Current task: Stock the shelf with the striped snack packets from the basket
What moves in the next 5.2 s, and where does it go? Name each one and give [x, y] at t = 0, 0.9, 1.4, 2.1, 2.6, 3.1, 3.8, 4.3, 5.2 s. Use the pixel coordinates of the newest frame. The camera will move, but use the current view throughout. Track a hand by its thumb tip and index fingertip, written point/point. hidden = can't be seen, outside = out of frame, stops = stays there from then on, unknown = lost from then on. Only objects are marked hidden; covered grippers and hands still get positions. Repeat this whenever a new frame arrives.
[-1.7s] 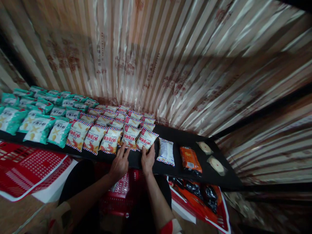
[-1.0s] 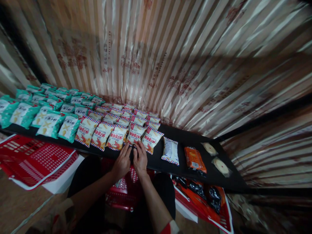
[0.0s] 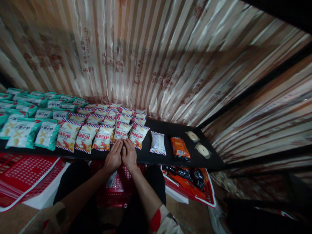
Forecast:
striped snack packet: [158, 143] [158, 143] [158, 143] [158, 146] [150, 159] [136, 173] [127, 174] [120, 179] [113, 185]
left hand: [120, 152]/[123, 143] [118, 159]/[123, 148] [127, 164]/[133, 154] [135, 170]/[141, 161] [135, 175]/[145, 166] [128, 185]/[135, 172] [117, 182]/[126, 170] [113, 192]/[120, 175] [113, 189]/[115, 177]
right hand: [125, 148]/[123, 141] [126, 150]/[125, 143] [148, 152]/[146, 145] [154, 153]/[158, 147] [145, 169]/[149, 162] [140, 182]/[141, 171] [135, 182]/[131, 170] [128, 182]/[125, 169] [117, 193]/[117, 179]

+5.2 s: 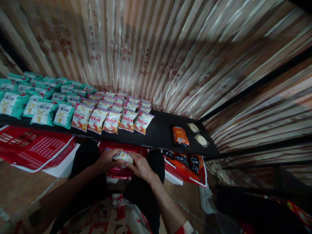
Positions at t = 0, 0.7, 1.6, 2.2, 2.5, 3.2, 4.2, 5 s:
striped snack packet: [123, 158] [127, 149] [137, 143] [144, 138] [139, 134] [131, 125] [129, 123] [130, 123]
left hand: [123, 161]/[124, 153] [125, 139]/[125, 138] [134, 150]/[132, 143] [140, 145]/[138, 136] [134, 140]/[133, 133] [118, 141]/[121, 133] [119, 138]/[124, 131] [126, 132]/[131, 126]
right hand: [126, 164]/[125, 155] [129, 154]/[128, 152] [139, 147]/[137, 145] [143, 140]/[145, 137] [138, 136]/[140, 134] [129, 127]/[133, 125] [127, 126]/[135, 122] [132, 128]/[133, 123]

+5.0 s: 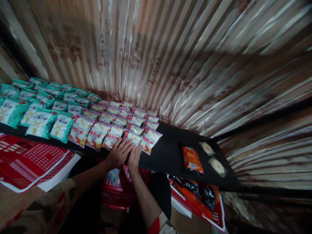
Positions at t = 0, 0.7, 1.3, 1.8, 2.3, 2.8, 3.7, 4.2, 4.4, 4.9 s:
left hand: [128, 153]/[133, 146] [127, 151]/[133, 144] [127, 152]/[133, 144] [127, 153]/[132, 145] [122, 168]/[128, 159] [125, 159]/[131, 150] [134, 108]/[137, 107] [139, 107]/[137, 110] [140, 111]/[138, 113] [140, 106]/[137, 111]
right hand: [135, 148]/[137, 141] [134, 147]/[137, 141] [134, 146]/[138, 140] [133, 151]/[139, 143] [133, 151]/[135, 146] [134, 152]/[136, 146] [144, 112]/[142, 111] [142, 109]/[141, 113] [139, 108]/[139, 113] [143, 109]/[142, 112]

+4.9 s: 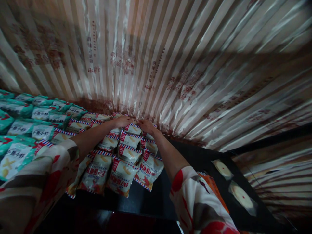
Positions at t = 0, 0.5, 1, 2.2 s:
left hand: [134, 120]/[131, 126] [133, 119]/[130, 125] [131, 126]/[130, 127] [125, 129]/[125, 131]
right hand: [138, 122]/[137, 126] [137, 125]/[137, 125] [134, 130]/[133, 129] [134, 127]/[135, 121]

